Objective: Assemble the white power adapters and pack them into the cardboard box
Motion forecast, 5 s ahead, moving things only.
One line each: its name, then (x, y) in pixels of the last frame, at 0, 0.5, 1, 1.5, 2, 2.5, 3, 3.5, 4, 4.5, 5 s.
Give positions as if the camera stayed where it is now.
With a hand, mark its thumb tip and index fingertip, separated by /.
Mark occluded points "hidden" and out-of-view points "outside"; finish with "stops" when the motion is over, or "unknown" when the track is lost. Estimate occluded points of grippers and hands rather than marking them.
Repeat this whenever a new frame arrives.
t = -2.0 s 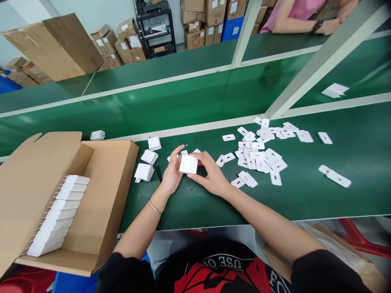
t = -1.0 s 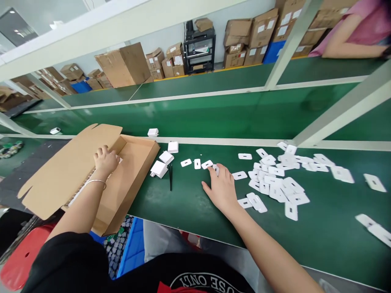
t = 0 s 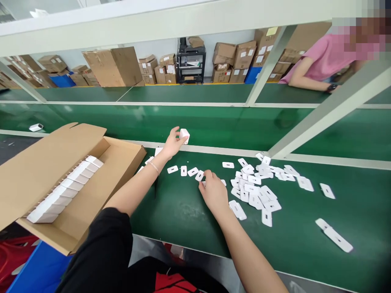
white power adapter: (184, 136) (177, 165) (174, 170) (184, 178) (185, 177) (182, 174) (185, 173) stops
white slotted adapter cover: (200, 176) (210, 181) (202, 177) (189, 182) (188, 184) (183, 180) (187, 181) (187, 183) (187, 185) (186, 185) hidden
left hand: (185, 137)/(182, 130) (175, 161)/(180, 160) (185, 182)/(180, 171) (189, 188)/(188, 176) (182, 180)/(189, 179) (178, 176)/(184, 175) (183, 178)/(191, 173) (183, 178)/(193, 174) (183, 181)/(192, 176) (183, 182)/(193, 176) (182, 177)/(186, 164)
right hand: (204, 181)/(203, 178) (207, 179)/(214, 178) (199, 177)/(200, 174) (185, 183)/(185, 175) (184, 185)/(183, 178) (189, 177)/(186, 173) (191, 176)/(190, 176) (190, 176)/(192, 178) (186, 180)/(191, 176) (187, 182)/(192, 175) (185, 183)/(189, 170)

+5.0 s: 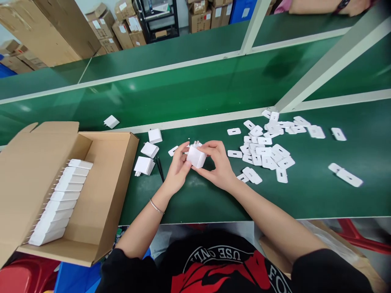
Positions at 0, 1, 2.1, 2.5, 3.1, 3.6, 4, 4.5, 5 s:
white power adapter: (196, 156) (84, 158) stops
white power adapter: (111, 122) (111, 122) (111, 122) (198, 107) (179, 159) (180, 159) (190, 155) stops
white slotted adapter cover: (197, 149) (196, 153) (195, 157) (195, 158) (196, 155) (203, 150) (195, 156) (192, 159) (193, 160)
left hand: (190, 160)/(190, 143) (86, 159)/(77, 154) (140, 115)/(139, 106) (194, 113)/(191, 103) (190, 157)/(181, 144) (194, 162)/(181, 154) (194, 163)/(189, 152) (191, 161)/(193, 152) (189, 160)/(195, 151)
right hand: (194, 165)/(195, 150) (199, 163)/(197, 156) (198, 162)/(196, 155) (199, 161)/(197, 154) (197, 158)/(196, 153) (204, 155)/(203, 149) (199, 160)/(195, 152) stops

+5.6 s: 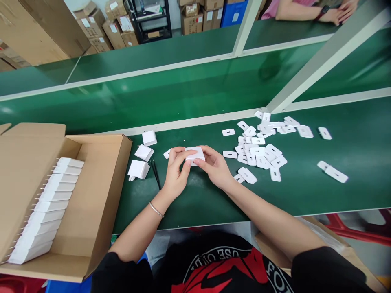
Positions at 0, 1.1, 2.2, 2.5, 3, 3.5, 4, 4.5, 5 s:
white power adapter: (195, 156) (193, 158) (94, 154) (73, 154) stops
white power adapter: outside outside outside outside outside (162, 109) (204, 150) (201, 154) (195, 149)
white slotted adapter cover: (200, 149) (200, 149) (200, 157) (201, 155) (200, 154) (201, 148) (204, 151) (203, 150) (209, 142)
right hand: (194, 160)/(193, 151) (193, 160)/(190, 155) (196, 162)/(198, 143) (196, 160)/(196, 145) (195, 158)/(197, 148) (206, 151)/(201, 145) (206, 152)/(205, 151) (205, 155)/(202, 147) (210, 147)/(208, 140)

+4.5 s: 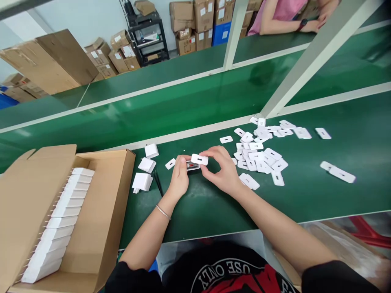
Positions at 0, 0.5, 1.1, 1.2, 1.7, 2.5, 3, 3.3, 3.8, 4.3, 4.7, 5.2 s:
white power adapter: (192, 165) (187, 161) (152, 160) (158, 162) (172, 173) (181, 165) (197, 162) stops
white slotted adapter cover: (200, 160) (206, 151) (202, 158) stops
black tweezers: (158, 183) (158, 183) hidden hidden hidden (214, 142) (224, 154) (224, 156) (224, 158) (222, 158) (222, 158) (225, 159)
left hand: (183, 157)/(194, 162) (184, 158)/(192, 159) (167, 152)/(160, 150) (172, 155)/(164, 151) (186, 165)/(179, 155) (189, 162)/(179, 157) (202, 166)/(193, 160) stops
right hand: (203, 164)/(200, 157) (208, 156)/(206, 149) (183, 188)/(176, 184) (178, 195)/(172, 193) (183, 204)/(183, 193) (214, 142)/(214, 136) (213, 155)/(208, 155) (212, 157)/(207, 159) (210, 159)/(205, 160) stops

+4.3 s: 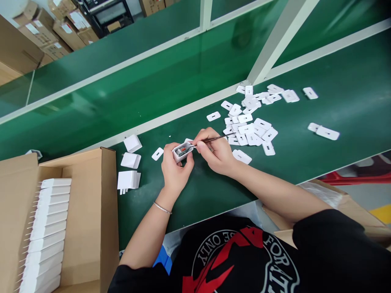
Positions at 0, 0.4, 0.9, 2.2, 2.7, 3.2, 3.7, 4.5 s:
white power adapter: (183, 151) (183, 151) (183, 150) (185, 153) (186, 152) (169, 145) (167, 147) (180, 152)
white slotted adapter cover: (189, 142) (189, 142) (189, 142) (189, 142) (189, 142) (189, 142) (190, 144) (181, 151)
black tweezers: (211, 140) (211, 140) (214, 141) (214, 143) (216, 140) (206, 133) (188, 134) (188, 134)
left hand: (191, 153)/(181, 147) (190, 154)/(182, 148) (190, 154)/(182, 148) (192, 152)/(185, 147) (192, 152)/(187, 147) (178, 146)/(170, 139) (159, 148)/(168, 143) (176, 150)/(180, 146)
right hand: (198, 143)/(194, 146) (200, 143)/(195, 145) (199, 146)/(194, 146) (202, 146)/(197, 147) (205, 143)/(200, 146) (201, 131)/(193, 131) (192, 146)/(193, 141) (184, 155)/(178, 148)

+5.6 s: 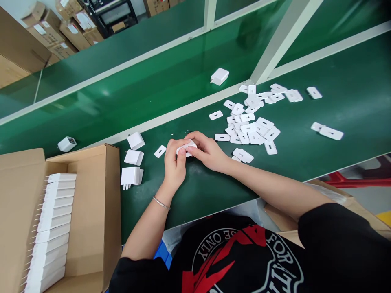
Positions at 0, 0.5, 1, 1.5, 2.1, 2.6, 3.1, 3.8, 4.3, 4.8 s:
white power adapter: (186, 148) (189, 149) (184, 143) (173, 141) (63, 171) stops
white power adapter: (67, 144) (67, 144) (67, 144) (67, 144) (67, 144) (67, 144) (103, 149) (171, 157) (161, 158) (164, 157)
white slotted adapter cover: (216, 116) (216, 116) (216, 116) (216, 116) (215, 116) (212, 117) (205, 124) (207, 128) (205, 128) (200, 133)
left hand: (183, 149)/(192, 143) (183, 148)/(193, 141) (169, 140)/(181, 131) (170, 138)/(170, 124) (75, 168)/(66, 167) (73, 142)/(59, 135) (179, 102)/(174, 96) (189, 161)/(174, 144) (184, 160)/(175, 146) (180, 156)/(180, 141)
right hand: (185, 149)/(186, 145) (190, 143)/(188, 144) (186, 150)/(182, 135) (192, 140)/(185, 125) (203, 129)/(207, 120) (205, 130)/(207, 120) (207, 129)/(206, 122) (206, 130)/(206, 127) (204, 127)/(206, 128) (200, 128)/(195, 131)

